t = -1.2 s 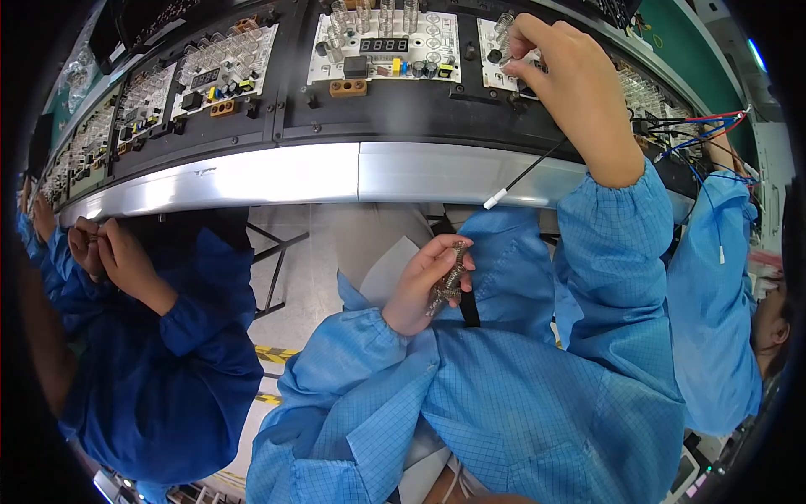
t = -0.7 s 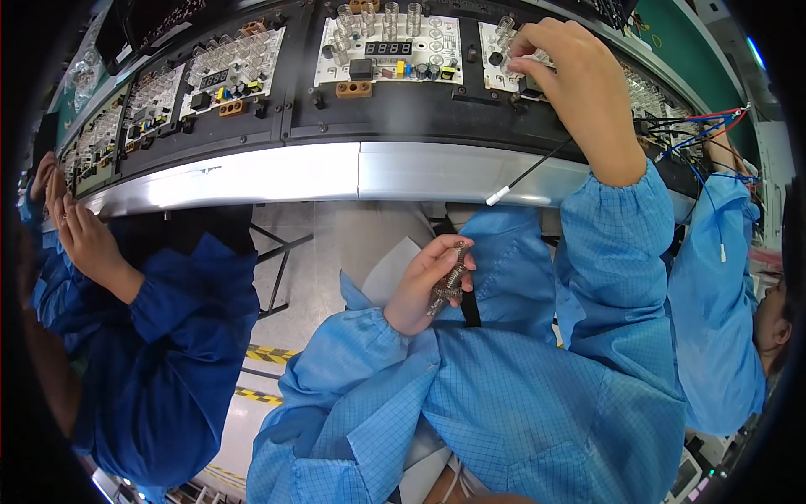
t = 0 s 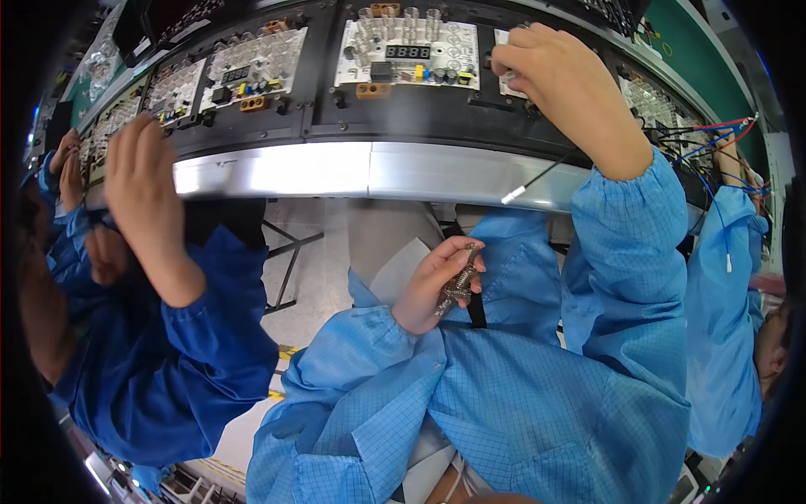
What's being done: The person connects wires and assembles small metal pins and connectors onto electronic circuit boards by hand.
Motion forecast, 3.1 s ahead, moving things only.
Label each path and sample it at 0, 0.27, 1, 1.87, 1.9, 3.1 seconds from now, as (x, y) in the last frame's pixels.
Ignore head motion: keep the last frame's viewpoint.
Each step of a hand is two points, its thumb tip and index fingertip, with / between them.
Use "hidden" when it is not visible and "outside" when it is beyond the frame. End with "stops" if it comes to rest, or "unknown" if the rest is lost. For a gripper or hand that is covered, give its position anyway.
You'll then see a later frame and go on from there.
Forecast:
small metal spring: (506, 77) (512, 75) (530, 71) stops
right hand: (512, 76)/(511, 67) (527, 76)/(510, 57) (546, 65)/(553, 57) (548, 69)/(554, 62) stops

